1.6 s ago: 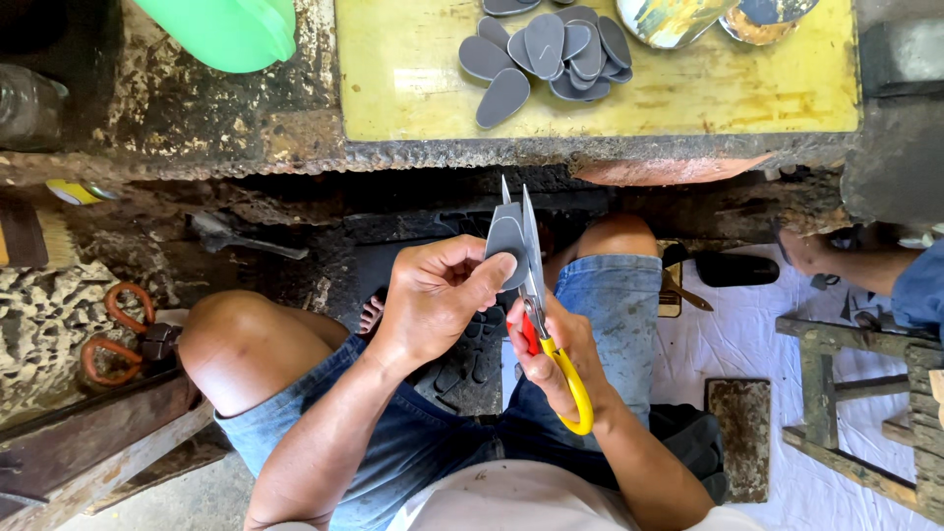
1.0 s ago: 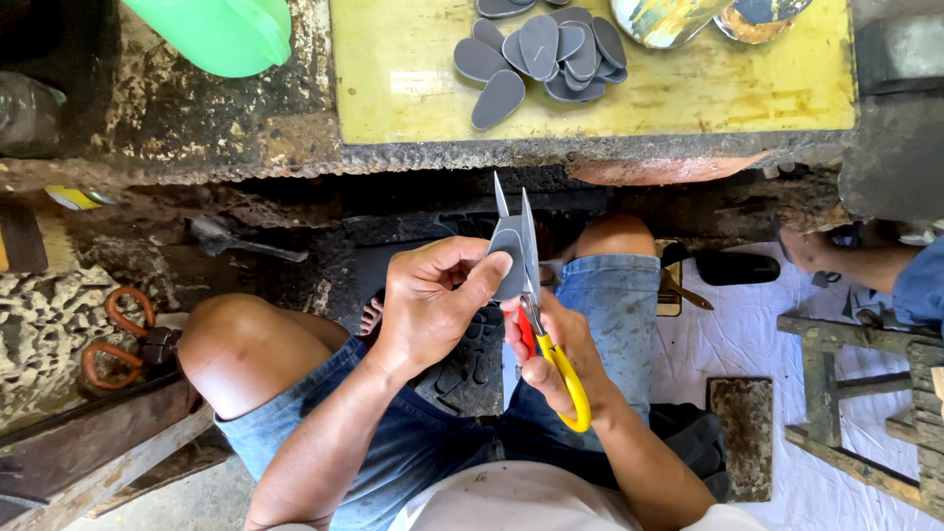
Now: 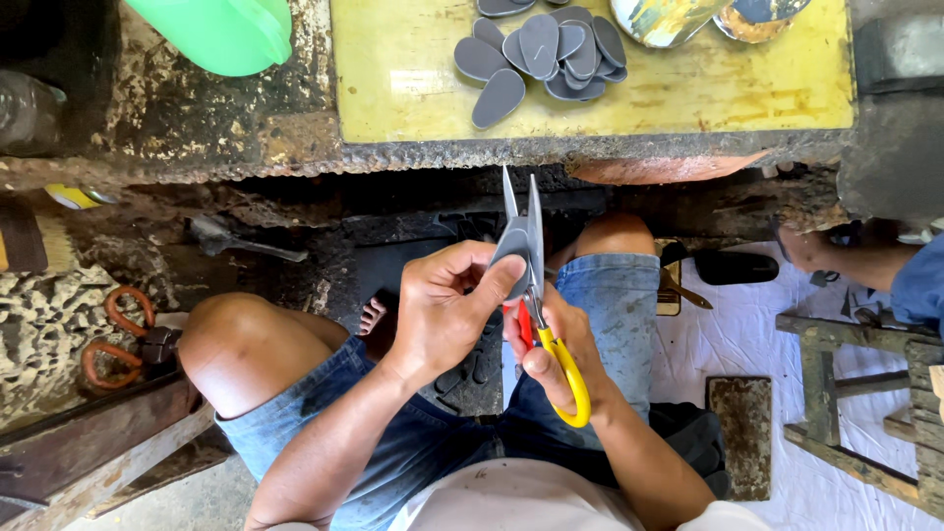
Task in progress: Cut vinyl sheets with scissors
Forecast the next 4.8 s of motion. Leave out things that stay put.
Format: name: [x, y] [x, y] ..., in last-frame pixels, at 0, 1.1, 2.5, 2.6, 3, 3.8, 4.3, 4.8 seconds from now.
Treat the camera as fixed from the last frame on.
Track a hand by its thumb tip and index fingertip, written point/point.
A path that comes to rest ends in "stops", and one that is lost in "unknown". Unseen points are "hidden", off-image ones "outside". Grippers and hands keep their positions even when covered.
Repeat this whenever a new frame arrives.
scissors with red and yellow handles: [537, 308] [549, 303] [545, 307] [545, 308] [540, 311] [622, 321] [638, 316] [637, 307]
small gray oval vinyl piece: [510, 255] [519, 264] [492, 250] [492, 250] [485, 244] [461, 15] [448, 14] [448, 14]
left hand: [523, 263]/[521, 269] [539, 280]/[535, 300] [503, 258]/[506, 264] [504, 256]/[505, 263] [496, 250]/[497, 250] [556, 171]/[547, 196] [547, 164]/[561, 189] [546, 169]/[555, 199]
right hand: [527, 360]/[502, 308] [546, 365]/[519, 299] [541, 366]/[514, 310] [541, 367]/[514, 312] [538, 371]/[516, 323] [614, 364]/[585, 313] [637, 357]/[602, 309] [642, 344]/[603, 301]

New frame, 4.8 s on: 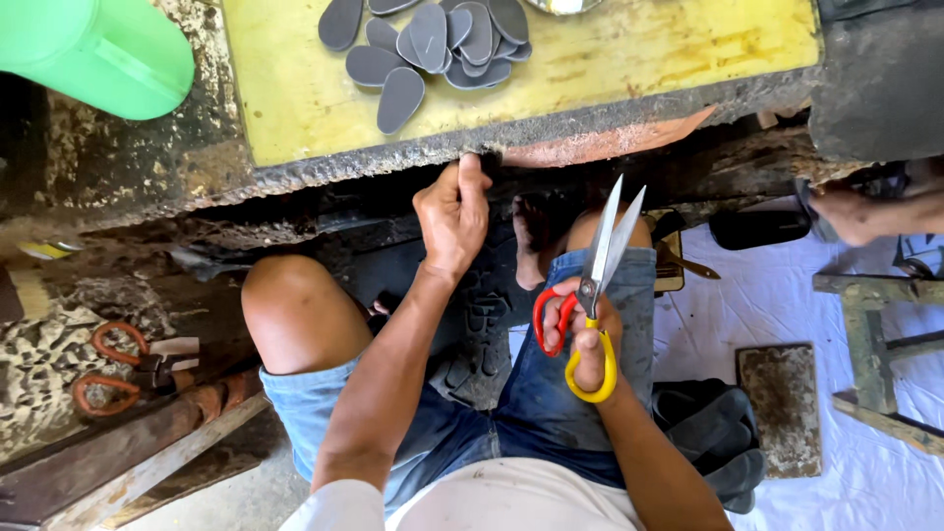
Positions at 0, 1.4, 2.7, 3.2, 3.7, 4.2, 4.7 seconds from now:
scissors with red and yellow handles: [588, 294] [533, 281] [530, 267] [435, 329] [438, 329] stops
small gray vinyl piece with oval outline: hidden hidden [437, 243] [361, 244] [377, 244] [372, 247] [383, 246]
left hand: [470, 162]/[488, 191] [335, 179]/[322, 167] [441, 251]/[448, 274] [362, 255]/[376, 273] [379, 258]/[389, 268] [374, 257]/[384, 270] [382, 258]/[393, 272]
right hand: [589, 334]/[559, 289] [523, 322]/[508, 278] [474, 292]/[494, 250] [411, 400]/[420, 305] [408, 394]/[419, 306] [413, 384]/[422, 324] [424, 370]/[431, 332]

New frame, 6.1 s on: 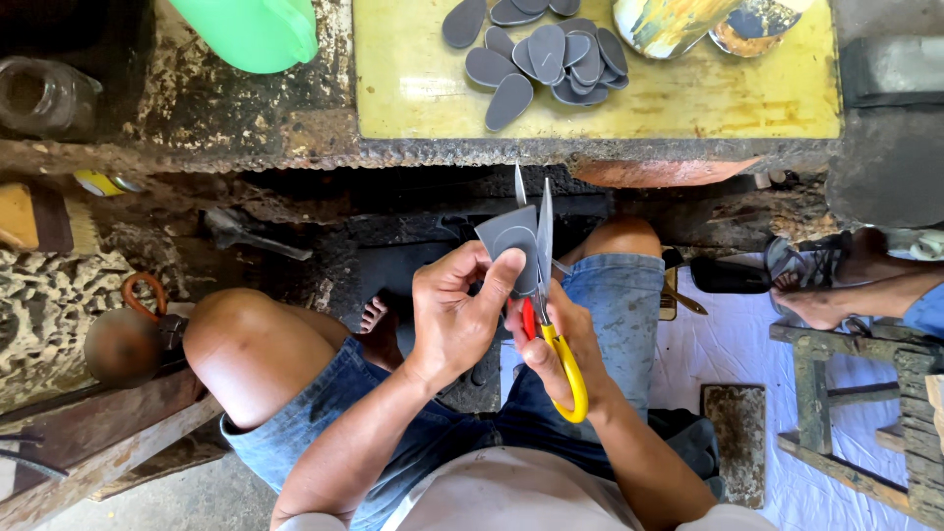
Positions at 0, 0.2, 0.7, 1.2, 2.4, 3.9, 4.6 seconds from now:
left hand: [524, 261]/[523, 282] [531, 264]/[532, 282] [516, 254]/[528, 265] [534, 265]/[542, 282] [546, 267]/[540, 297] [544, 266]/[545, 293] [542, 259]/[549, 280]
right hand: [528, 350]/[509, 316] [527, 351]/[513, 308] [527, 357]/[512, 330] [538, 356]/[520, 322] [542, 361]/[518, 312] [546, 355]/[527, 302] [546, 354]/[525, 313]

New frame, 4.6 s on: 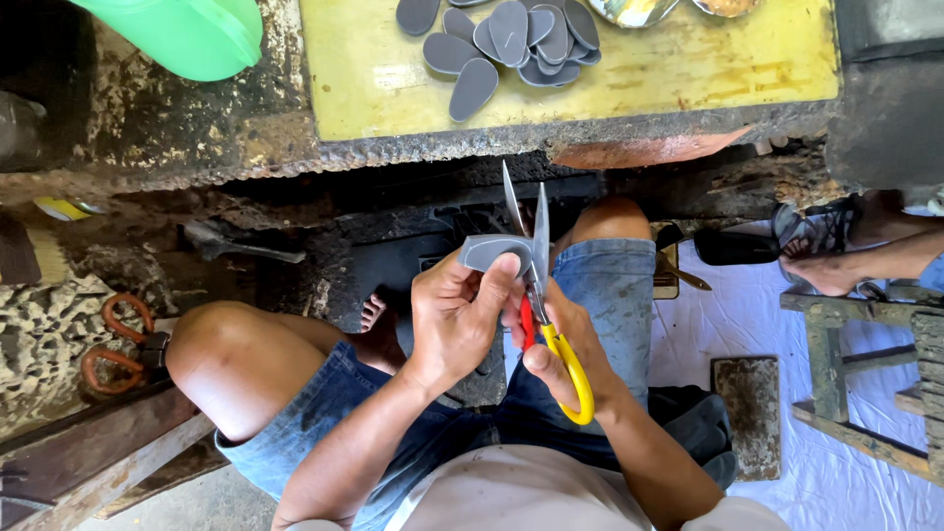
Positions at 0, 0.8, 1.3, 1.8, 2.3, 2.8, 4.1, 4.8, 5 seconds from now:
small gray vinyl piece with oval outline: [496, 252] [496, 238] [503, 240] [498, 242] [500, 248] [495, 251] [509, 265] stops
left hand: [515, 259]/[524, 281] [509, 260]/[516, 284] [521, 266]/[521, 292] [503, 255]/[509, 264] [504, 261]/[507, 271] [479, 248]/[495, 255] [519, 267]/[525, 280] [535, 275]/[535, 285] [539, 278]/[538, 287]

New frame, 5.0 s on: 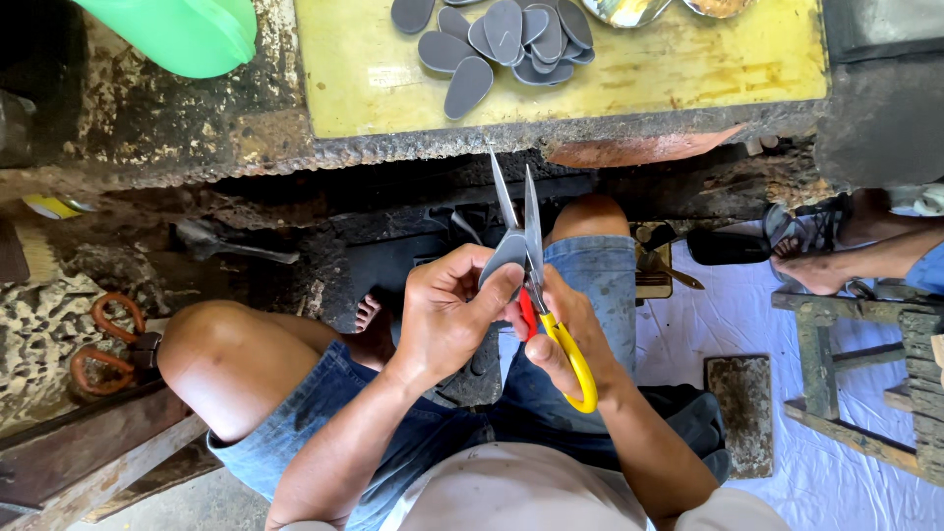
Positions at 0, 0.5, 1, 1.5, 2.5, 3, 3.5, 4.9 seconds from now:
scissors with red and yellow handles: [537, 296] [539, 293] [539, 299] [536, 291] [535, 304] [531, 309] [532, 321] [544, 298]
small gray vinyl piece with oval outline: [504, 260] [503, 261] [495, 263] [495, 262] [480, 254] [475, 245] [474, 252] hidden
left hand: [534, 274]/[533, 282] [524, 276]/[526, 283] [524, 262]/[534, 273] [514, 261]/[521, 272] [494, 255]/[497, 262] [488, 254]/[491, 258] [485, 265]/[489, 266] [351, 158]/[345, 157]
right hand: [530, 353]/[513, 309] [534, 345]/[519, 303] [532, 355]/[513, 303] [518, 354]/[507, 294] [523, 362]/[508, 303] [520, 367]/[507, 310] [524, 383]/[507, 323] [514, 316]/[528, 300]

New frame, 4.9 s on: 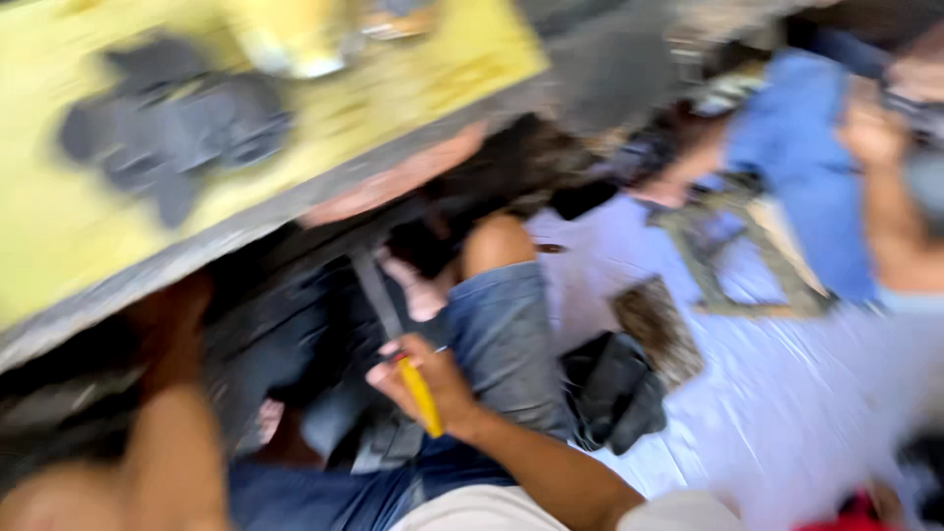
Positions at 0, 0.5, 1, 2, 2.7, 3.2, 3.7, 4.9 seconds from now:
scissors with red and yellow handles: [398, 347] [404, 354] [400, 393] [396, 420] [378, 411] [384, 417] [382, 419] [407, 397]
large gray vinyl sheet with traced ovals: hidden hidden hidden [217, 267] [225, 271] [250, 304] [266, 315] [279, 354]
right hand: [374, 379]/[384, 356] [392, 385]/[400, 359] [394, 437]/[395, 383] [395, 481]/[377, 403] [374, 462]/[383, 436] [381, 468]/[383, 432] [370, 464]/[407, 445] [411, 445]/[424, 424]

